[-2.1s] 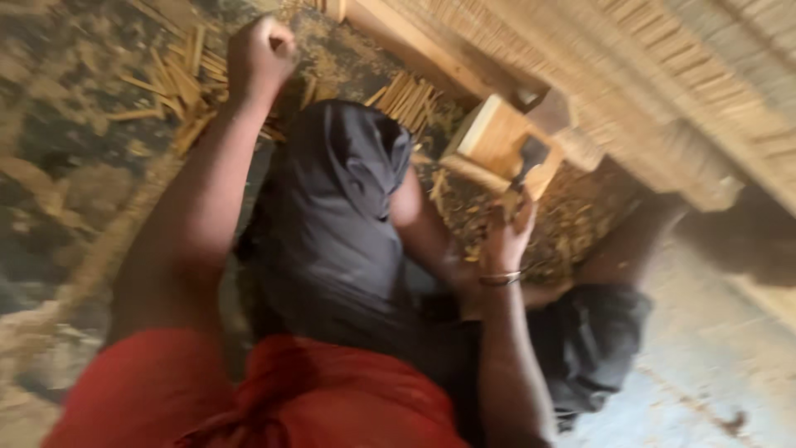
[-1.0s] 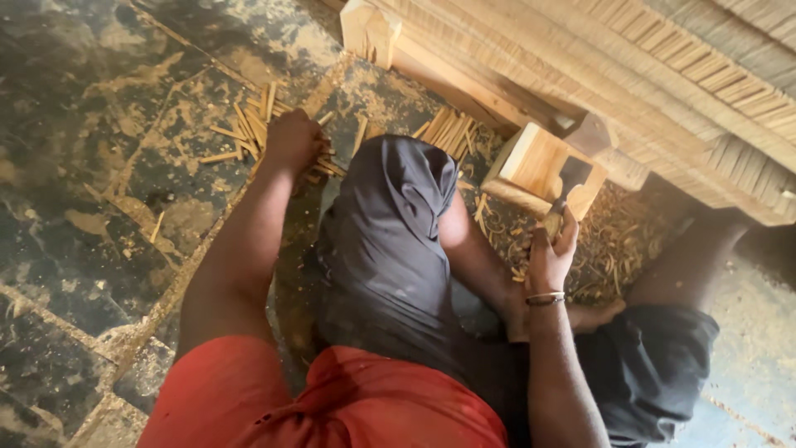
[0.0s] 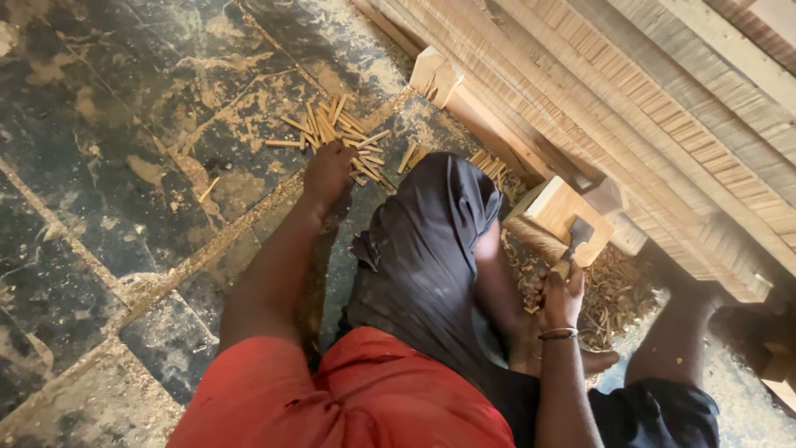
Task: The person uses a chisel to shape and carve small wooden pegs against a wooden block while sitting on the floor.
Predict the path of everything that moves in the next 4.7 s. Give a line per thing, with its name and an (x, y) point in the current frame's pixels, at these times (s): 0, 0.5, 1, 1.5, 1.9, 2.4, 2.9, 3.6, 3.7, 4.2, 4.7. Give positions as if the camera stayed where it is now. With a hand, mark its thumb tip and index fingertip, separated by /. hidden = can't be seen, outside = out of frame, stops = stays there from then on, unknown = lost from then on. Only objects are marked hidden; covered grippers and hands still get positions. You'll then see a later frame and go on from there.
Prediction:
wide chisel with wooden handle: (570, 253) (569, 258) (580, 277) (586, 266) (592, 272) (609, 282) (602, 286) (590, 304) (582, 307) (572, 293) (587, 268)
small wooden peg: hidden hidden (611, 107) outside (742, 184) (629, 223) (636, 229) (660, 219) stops
left hand: (347, 165)/(355, 157) (369, 159)/(371, 154) (589, 81)/(593, 81) (749, 170)/(768, 149) (666, 218)/(677, 209) (581, 247)/(579, 248) (587, 255)/(583, 251) (614, 270)/(613, 262) (620, 298)/(614, 295) (606, 324)/(589, 318) (628, 295)/(615, 295)
right hand: (553, 270)/(561, 258) (550, 275)/(556, 263) (567, 297)/(570, 283) (572, 289)/(580, 272) (581, 296)/(587, 283) (595, 303)/(599, 291) (585, 304)/(589, 294) (568, 316)/(597, 306) (555, 318)/(579, 306) (546, 312)/(550, 310) (564, 281)/(569, 281)

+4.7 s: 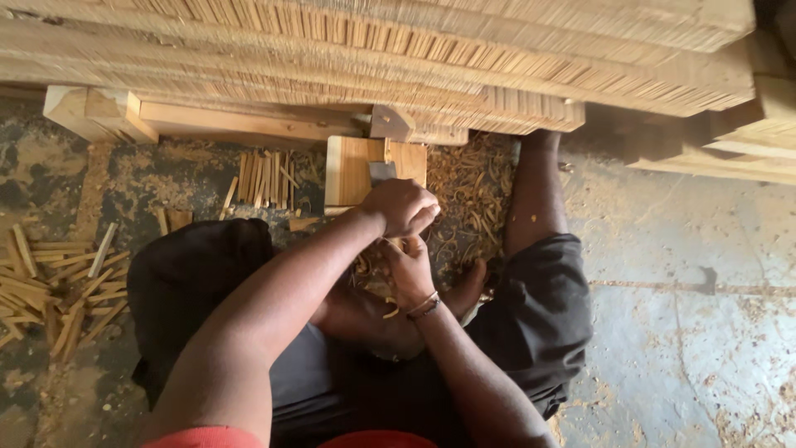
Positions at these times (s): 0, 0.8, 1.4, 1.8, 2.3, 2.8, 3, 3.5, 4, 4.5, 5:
wide chisel with wooden handle: (392, 212) (452, 191) (443, 199) (422, 211) (411, 218) (394, 244) (391, 242) (391, 241) (390, 241) (389, 214) (389, 215)
left hand: (436, 209)/(429, 212) (358, 145)/(354, 135) (393, 192)/(386, 193) (375, 182)/(373, 179) (382, 187)/(375, 176) (432, 244)/(420, 246) (430, 239)/(420, 241) (430, 239)/(424, 238) (430, 235)/(422, 237) (432, 212)/(427, 212) (430, 210)/(423, 210)
right hand: (382, 239)/(386, 235) (431, 221)/(461, 186) (428, 226)/(449, 194) (410, 235)/(430, 201) (399, 244)/(416, 207) (385, 276)/(388, 267) (384, 273)/(385, 264) (381, 271)/(383, 268) (382, 271)/(382, 263) (379, 249)/(382, 240) (379, 244)/(380, 242)

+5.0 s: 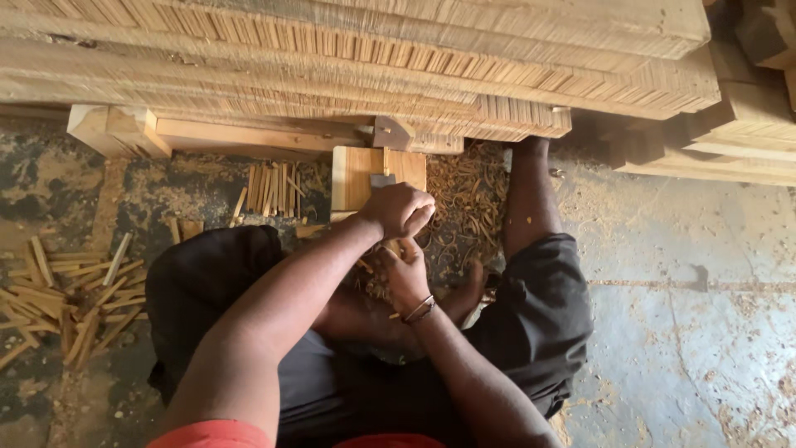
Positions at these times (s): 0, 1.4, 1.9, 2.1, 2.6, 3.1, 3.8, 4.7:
wide chisel with wooden handle: (391, 220) (449, 195) (436, 198) (419, 203) (416, 225) (404, 251) (401, 225) (421, 181)
left hand: (430, 215)/(423, 215) (389, 178)/(375, 162) (375, 176)/(377, 172) (382, 186)/(374, 187) (394, 191)/(388, 180) (444, 254)/(432, 257) (443, 223)/(436, 227) (440, 175)/(432, 179)
right hand: (380, 248)/(382, 246) (428, 222)/(459, 189) (420, 226)/(445, 193) (407, 229)/(428, 194) (404, 249)/(422, 217) (396, 280)/(399, 277) (397, 256)/(397, 249) (410, 210)/(416, 191)

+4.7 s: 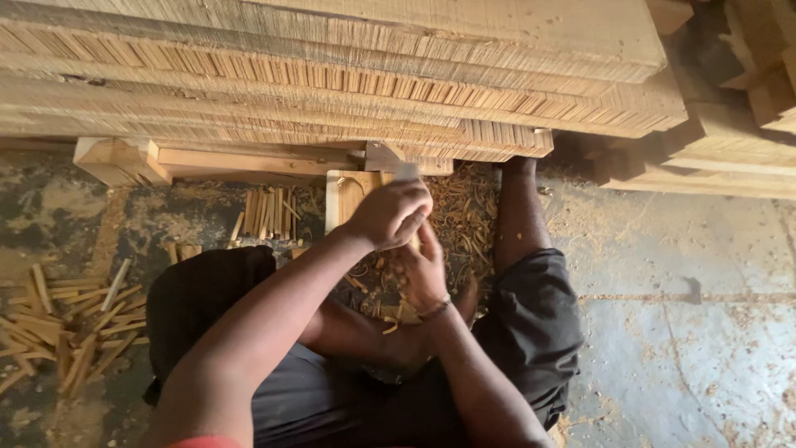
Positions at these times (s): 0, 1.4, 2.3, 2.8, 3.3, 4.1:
wide chisel with wooden handle: (410, 212) (404, 258) (386, 223) (448, 221) (425, 230) (405, 251)
small wooden peg: (385, 196) (385, 196) (380, 197) (378, 197) (402, 224) (380, 185)
left hand: (427, 205)/(421, 209) (409, 232)/(410, 228) (426, 223)/(406, 233) (377, 187)/(376, 182) (386, 221)/(387, 223) (404, 220)/(407, 209)
right hand: (401, 240)/(407, 221) (393, 287)/(407, 253) (375, 255)/(378, 252) (424, 252)/(454, 219) (410, 257)/(430, 225) (393, 283)/(410, 247)

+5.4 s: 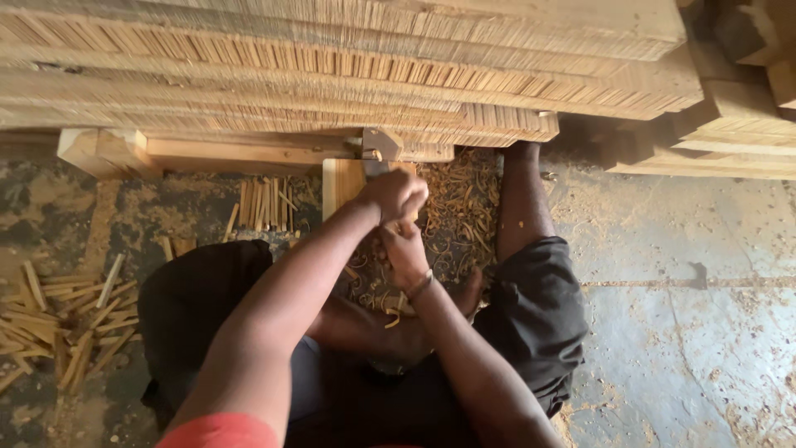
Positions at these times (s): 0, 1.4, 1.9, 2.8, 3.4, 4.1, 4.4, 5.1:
wide chisel with wooden handle: (387, 199) (391, 214) (423, 216) (402, 219) (385, 217) (423, 207) (423, 205) (389, 221)
small wooden peg: hidden (381, 168) (372, 192) (375, 185) (377, 165) (379, 178) (377, 180) hidden
left hand: (420, 198)/(404, 208) (379, 180)/(377, 171) (361, 174)/(373, 173) (372, 186)/(374, 174) (424, 208)/(415, 211) (393, 178)/(372, 167) (368, 179)/(366, 182) (279, 167)/(255, 157)
right hand: (379, 235)/(381, 232) (388, 244)/(395, 214) (414, 235)/(430, 209) (391, 249)/(408, 215) (377, 246)/(377, 237) (410, 235)/(431, 201) (417, 232)/(430, 201) (388, 250)/(392, 214)

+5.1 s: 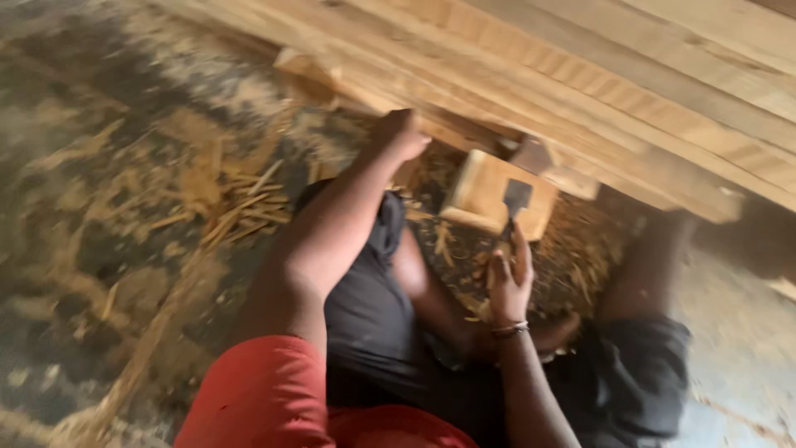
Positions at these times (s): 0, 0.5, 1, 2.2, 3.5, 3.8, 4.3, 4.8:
wide chisel with wooden handle: (509, 227) (491, 230) (501, 226) (522, 230) (536, 234) (532, 234) (521, 238) (503, 265)
small wooden peg: hidden hidden (328, 126) (514, 179) (500, 199) (505, 201) (512, 187) (520, 190)
left hand: (427, 140)/(410, 123) (258, 153)/(256, 166) (328, 126)/(321, 120) (496, 198)/(498, 190) (506, 177)/(500, 185) (505, 197)/(503, 186) (498, 206)/(497, 200) (536, 282)/(524, 280)
right hand: (495, 252)/(514, 222) (480, 251)/(495, 225) (490, 251)/(506, 225) (509, 250)/(528, 228) (521, 249)/(542, 230) (518, 251)/(538, 231) (507, 255)/(529, 234) (481, 287)/(493, 274)

